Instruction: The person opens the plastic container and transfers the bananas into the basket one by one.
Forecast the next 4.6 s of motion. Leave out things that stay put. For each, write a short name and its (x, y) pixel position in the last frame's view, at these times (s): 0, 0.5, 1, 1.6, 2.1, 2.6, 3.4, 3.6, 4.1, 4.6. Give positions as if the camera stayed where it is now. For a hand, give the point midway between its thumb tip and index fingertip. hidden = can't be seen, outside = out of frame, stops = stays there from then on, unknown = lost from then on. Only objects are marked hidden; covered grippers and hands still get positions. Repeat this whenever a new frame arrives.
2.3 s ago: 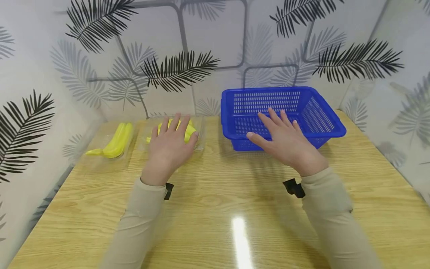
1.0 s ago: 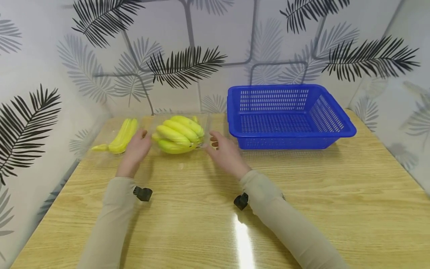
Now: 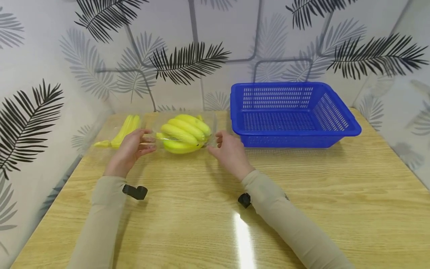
left hand: (154, 132) (161, 137) stops
right hand: (213, 142) (213, 142) (216, 143) (210, 136) (207, 137) (210, 131) (209, 121) (207, 124) (194, 135) (193, 133)

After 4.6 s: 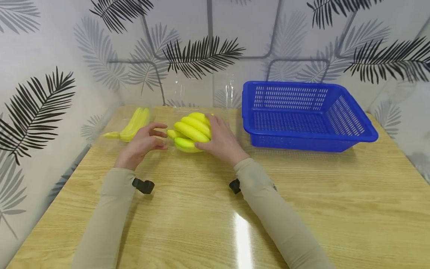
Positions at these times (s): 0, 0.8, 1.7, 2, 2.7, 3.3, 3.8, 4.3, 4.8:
bunch of three yellow bananas: (196, 128) (234, 95) (288, 111) (287, 114) (284, 120) (285, 122) stops
bunch of yellow bananas: (191, 144) (191, 144) (191, 144) (191, 144) (191, 144) (191, 144) (191, 144) (200, 139) (200, 140)
right hand: (203, 129) (239, 105) (286, 117) (286, 119) (289, 120) (284, 117) (241, 118) (211, 135) (205, 143)

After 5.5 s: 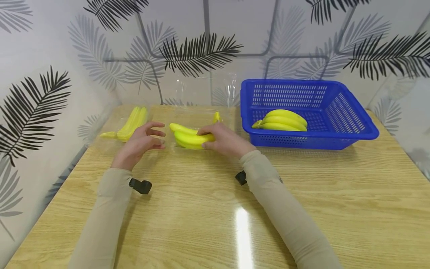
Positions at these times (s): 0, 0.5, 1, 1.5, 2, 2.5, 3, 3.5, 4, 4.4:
bunch of yellow bananas: (198, 137) (203, 123) (266, 109) (292, 117) (287, 119) (283, 114) stops
left hand: (170, 133) (171, 133) (170, 133) (171, 133) (171, 134) (171, 134) (171, 134) (168, 128) (131, 114) (109, 123)
right hand: (202, 141) (211, 128) (266, 116) (291, 122) (287, 125) (285, 126) (286, 124) (275, 121) (234, 125) (213, 125)

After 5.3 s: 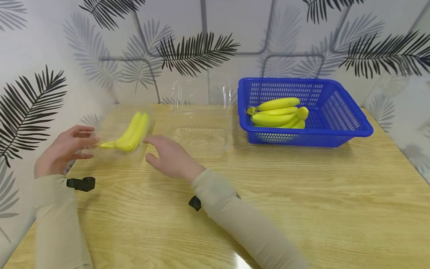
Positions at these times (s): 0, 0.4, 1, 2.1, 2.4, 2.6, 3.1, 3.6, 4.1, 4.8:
clear plastic clamshell container: (124, 134) (128, 137) (127, 138) (190, 119) (216, 126) (231, 137) (262, 171) (270, 181) stops
pair of yellow bananas: (132, 135) (136, 139) (135, 140) (199, 118) (226, 127) (240, 136) (271, 170) (277, 179) (279, 179) (289, 174)
left hand: (109, 134) (113, 137) (112, 134) (166, 112) (191, 120) (203, 128) (232, 153) (242, 166) (244, 167) (239, 169)
right hand: (153, 145) (150, 157) (148, 156) (222, 114) (250, 120) (265, 122) (287, 144) (289, 156) (289, 157) (296, 151)

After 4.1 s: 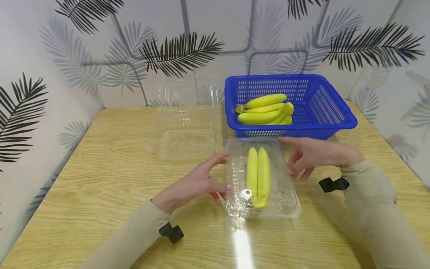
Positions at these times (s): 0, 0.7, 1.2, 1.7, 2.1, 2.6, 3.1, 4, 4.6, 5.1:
pair of yellow bananas: (258, 176) (262, 171) (262, 171) (262, 171) (262, 171) (262, 171) (262, 171) (262, 171) (258, 166) (255, 165)
right hand: (277, 154) (282, 147) (246, 186) (235, 190) (234, 184) (250, 166) (271, 174) (297, 159) (251, 185) (252, 184)

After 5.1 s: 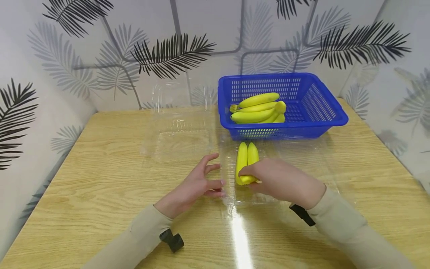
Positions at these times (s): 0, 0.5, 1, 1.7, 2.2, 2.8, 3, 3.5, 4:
pair of yellow bananas: (247, 164) (242, 166) (239, 167) (247, 145) (253, 114) (259, 110) stops
right hand: (246, 183) (244, 176) (248, 171) (266, 148) (269, 120) (279, 116) stops

